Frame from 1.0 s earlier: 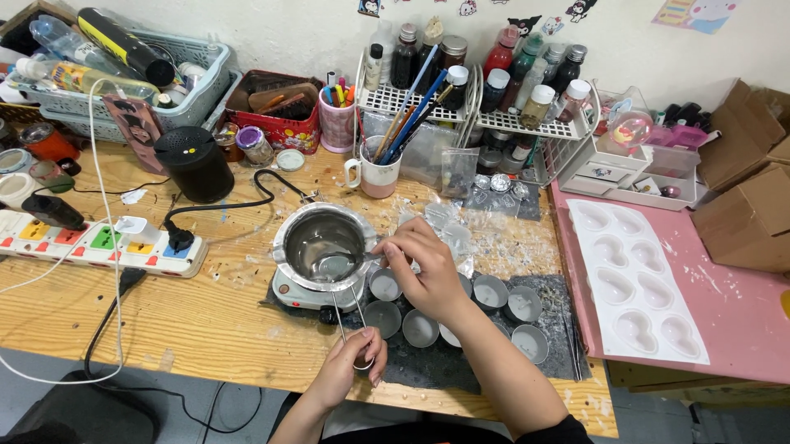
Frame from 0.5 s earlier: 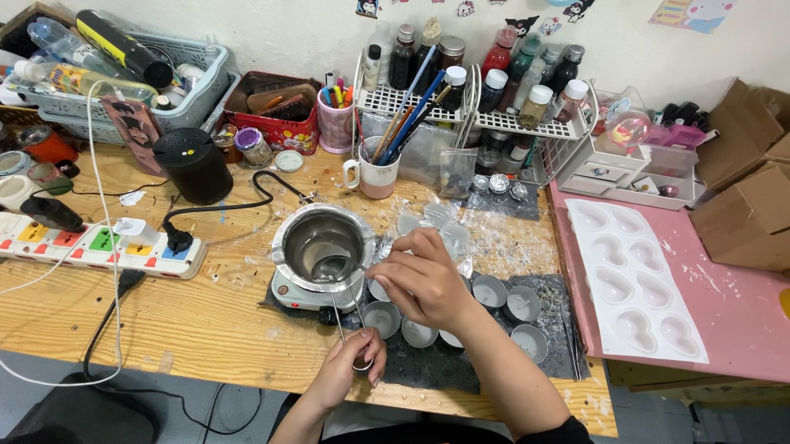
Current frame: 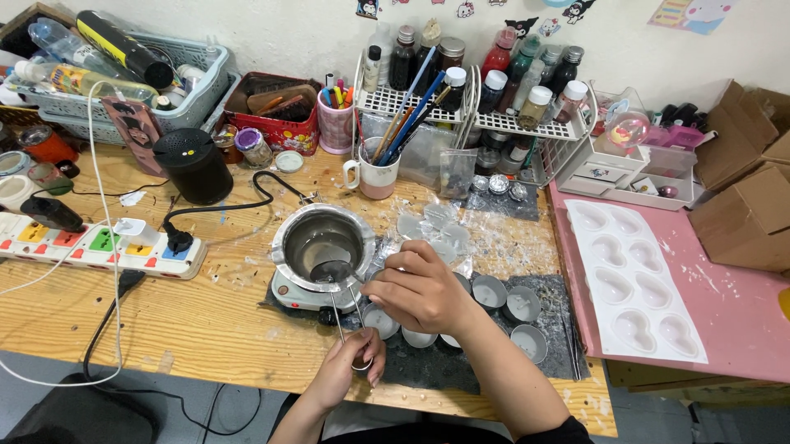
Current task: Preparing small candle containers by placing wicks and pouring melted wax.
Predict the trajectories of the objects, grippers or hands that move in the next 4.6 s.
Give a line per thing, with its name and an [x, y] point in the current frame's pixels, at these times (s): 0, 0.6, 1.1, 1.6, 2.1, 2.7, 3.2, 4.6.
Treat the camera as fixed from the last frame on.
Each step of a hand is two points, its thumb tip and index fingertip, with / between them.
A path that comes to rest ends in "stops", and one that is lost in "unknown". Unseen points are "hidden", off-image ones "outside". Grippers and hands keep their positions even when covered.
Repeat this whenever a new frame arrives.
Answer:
metal spoon: [348, 276] [346, 278] [348, 276] [357, 257] [362, 254] [599, 297] [614, 321] [353, 257]
left hand: [365, 327]/[365, 357] [365, 326]/[364, 358] [364, 328]/[363, 359] [366, 329]/[363, 359] [366, 329]/[363, 358] [357, 331]/[354, 361] [354, 330]/[350, 361] [345, 327]/[341, 359]
right hand: [376, 298]/[367, 286] [376, 298]/[366, 289] [373, 289]/[370, 282] [391, 238]/[381, 244] [405, 223]/[390, 233] [662, 323]/[639, 314] [651, 360]/[639, 348] [367, 269]/[360, 256]

